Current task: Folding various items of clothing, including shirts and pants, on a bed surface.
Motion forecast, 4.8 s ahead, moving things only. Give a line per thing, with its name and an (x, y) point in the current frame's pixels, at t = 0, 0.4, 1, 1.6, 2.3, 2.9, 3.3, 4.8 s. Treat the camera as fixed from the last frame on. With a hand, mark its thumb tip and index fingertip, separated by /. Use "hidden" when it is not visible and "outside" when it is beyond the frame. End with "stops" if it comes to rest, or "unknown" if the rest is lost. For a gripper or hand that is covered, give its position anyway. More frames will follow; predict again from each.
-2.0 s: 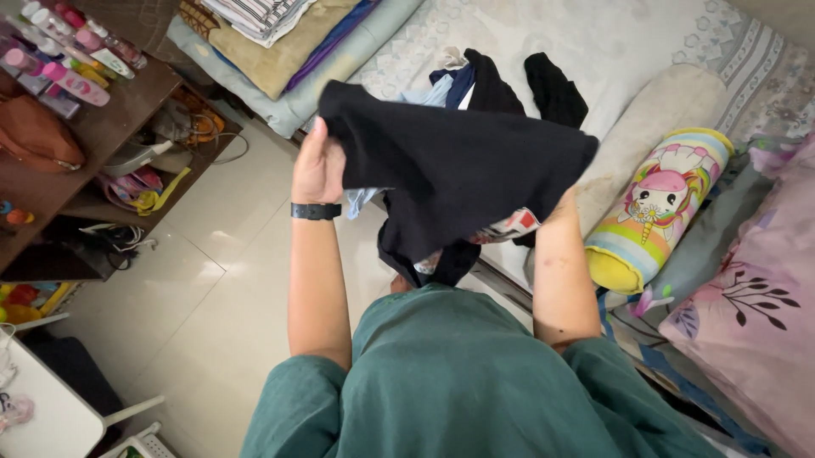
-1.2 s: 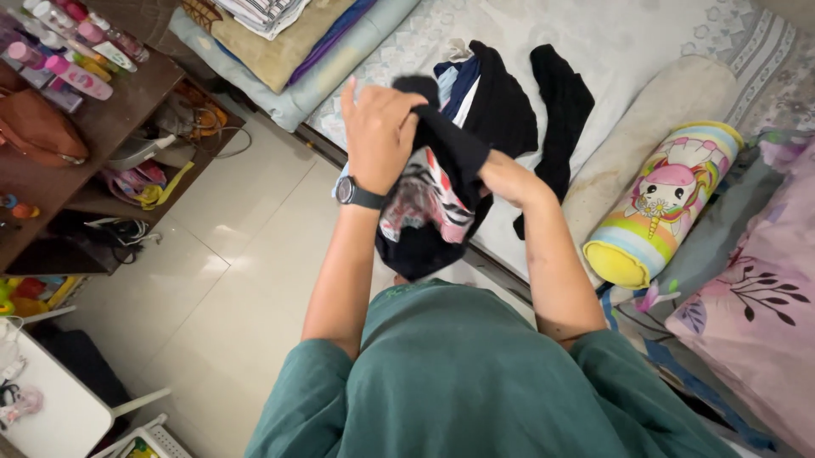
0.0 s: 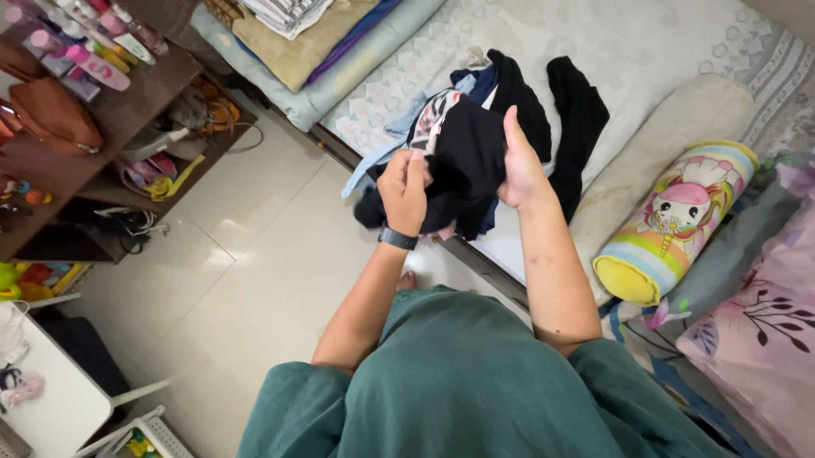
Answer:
black graphic T-shirt: (452, 163) (448, 165) (463, 168) (471, 160) (465, 154) (475, 166) (479, 170) (466, 164)
left hand: (419, 154)/(426, 168) (449, 199)/(445, 182) (451, 208)/(443, 182) (375, 126)/(376, 115) (389, 138)/(398, 112) (365, 144)/(368, 106) (404, 170)/(417, 168) (339, 135)/(348, 122)
right hand: (512, 111)/(476, 133) (515, 117)/(456, 119) (542, 115)/(483, 108) (596, 114)/(564, 107) (530, 131)/(492, 119) (581, 129)/(537, 114) (578, 125)/(534, 107) (564, 133)/(533, 125)

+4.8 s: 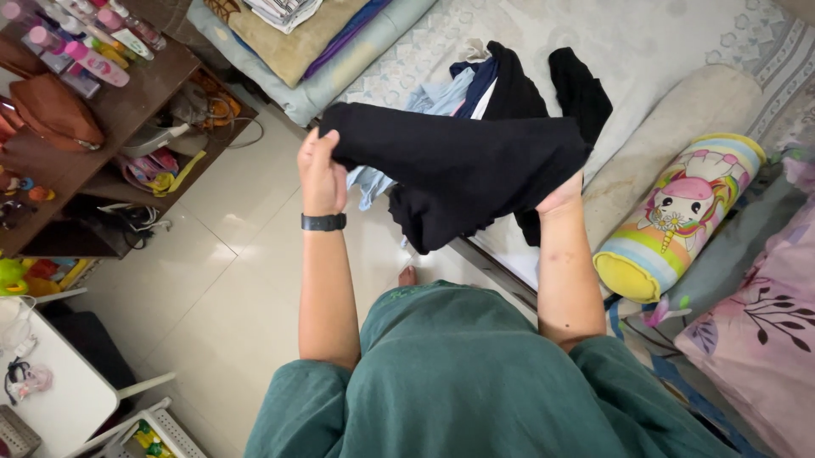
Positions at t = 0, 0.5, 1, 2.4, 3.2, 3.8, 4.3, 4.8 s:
black graphic T-shirt: (465, 163) (471, 176) (443, 148) (439, 163) (448, 205) (442, 195) (442, 190) (439, 168)
left hand: (336, 135)/(346, 122) (452, 149)/(453, 125) (400, 98)/(404, 83) (349, 84)/(337, 78) (476, 160)/(471, 178) (453, 141)/(454, 151) (451, 143)/(451, 153) (345, 87)/(341, 62)
right hand: (565, 130)/(534, 122) (519, 136)/(488, 132) (493, 155)/(495, 144) (578, 182)/(589, 171) (479, 186)/(488, 171) (455, 192)/(470, 176) (478, 191)/(490, 186) (598, 184)/(610, 176)

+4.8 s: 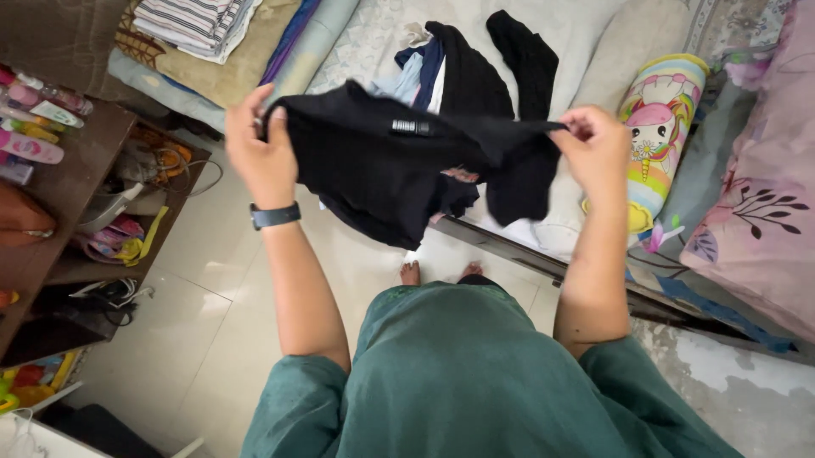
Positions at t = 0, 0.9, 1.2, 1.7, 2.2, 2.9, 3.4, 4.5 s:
black graphic T-shirt: (401, 163) (453, 205) (448, 181) (443, 111) (427, 130) (437, 130) (431, 120) (442, 125)
left hand: (283, 112)/(271, 89) (303, 148)/(303, 140) (338, 108)/(336, 104) (362, 26)/(361, 4) (359, 178)/(368, 170) (365, 193)/(360, 189) (329, 165)/(346, 166) (311, 216)/(310, 198)
right hand: (555, 132)/(564, 121) (664, 185)/(667, 183) (607, 126)/(609, 133) (549, 33)/(553, 29) (488, 209)/(491, 195) (508, 224)/(507, 231) (541, 193)/(526, 189) (587, 198)/(588, 196)

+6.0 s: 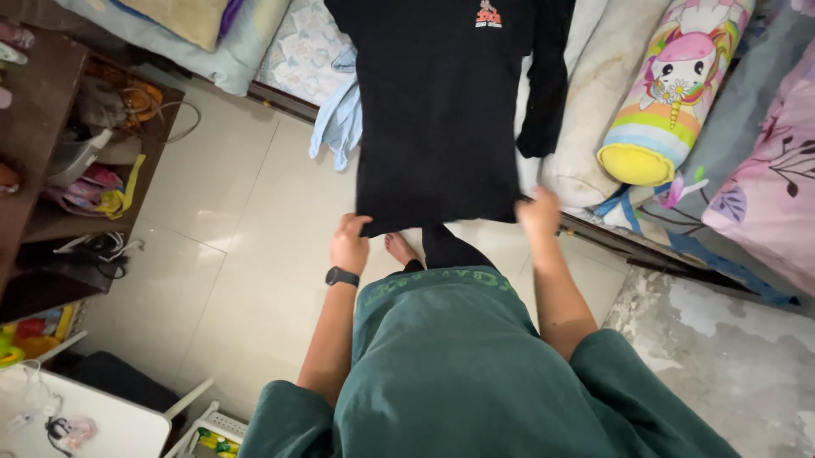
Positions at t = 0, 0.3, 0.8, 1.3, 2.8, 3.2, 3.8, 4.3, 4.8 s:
black graphic T-shirt: (439, 89) (436, 72) (444, 79) (429, 80) (436, 76) (444, 59) (454, 44) (457, 63) (459, 51)
left hand: (360, 236)/(370, 220) (413, 242)/(412, 230) (396, 158)/(395, 157) (362, 145)/(363, 148) (368, 122)/(365, 132) (372, 114)/(352, 114) (389, 30)/(382, 14) (380, 15)/(373, 5) outside
right hand: (523, 200)/(527, 189) (403, 206)/(422, 214) (405, 231)/(418, 236) (418, 229)/(428, 232) (403, 231)/(417, 233) (437, 168)/(439, 169) (519, 42)/(527, 36) outside outside

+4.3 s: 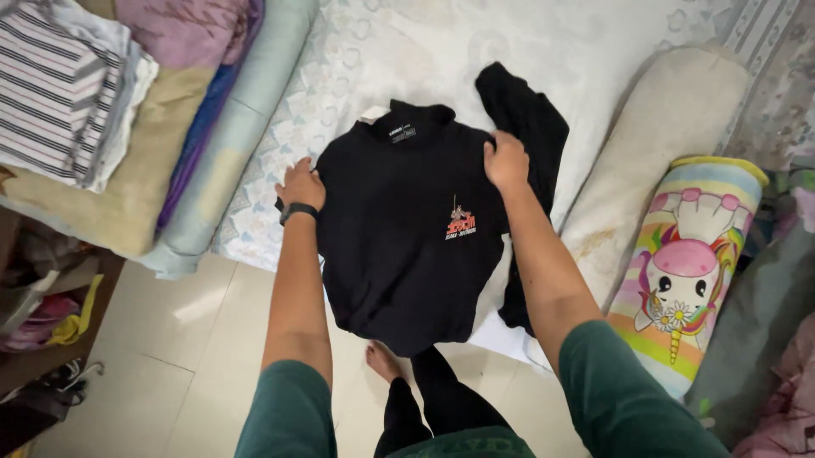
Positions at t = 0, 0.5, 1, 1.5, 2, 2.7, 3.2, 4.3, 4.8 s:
black graphic T-shirt: (407, 226) (407, 218) (399, 236) (405, 341) (379, 417) outside outside outside outside
left hand: (315, 173)/(307, 159) (317, 156)/(306, 153) (301, 165)/(295, 163) (228, 333)/(220, 325) (155, 405)/(143, 398) outside outside outside outside
right hand: (487, 143)/(493, 133) (480, 142)/(485, 132) (528, 135)/(528, 123) (597, 241)/(594, 235) (627, 308)/(619, 296) (586, 446)/(580, 454) outside outside outside

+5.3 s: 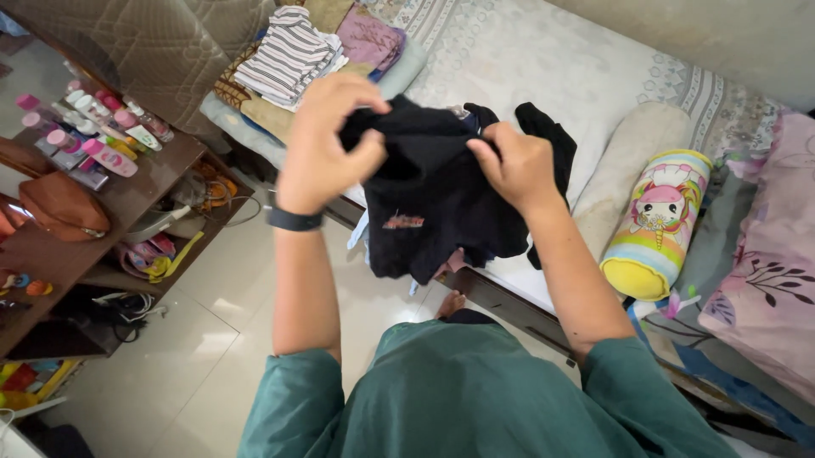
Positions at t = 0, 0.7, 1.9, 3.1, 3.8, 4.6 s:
black graphic T-shirt: (430, 191) (443, 202) (435, 194) (428, 199) (435, 186) (506, 163)
left hand: (384, 141)/(384, 110) (438, 127)/(440, 129) (435, 134)/(437, 114) (440, 142)/(456, 122) (427, 133)/(431, 120) (468, 66)/(478, 65)
right hand: (470, 142)/(487, 138) (478, 169)/(487, 178) (465, 213)/(477, 185) (453, 189)/(464, 167) (471, 211)/(509, 160) (611, 195)/(616, 178)

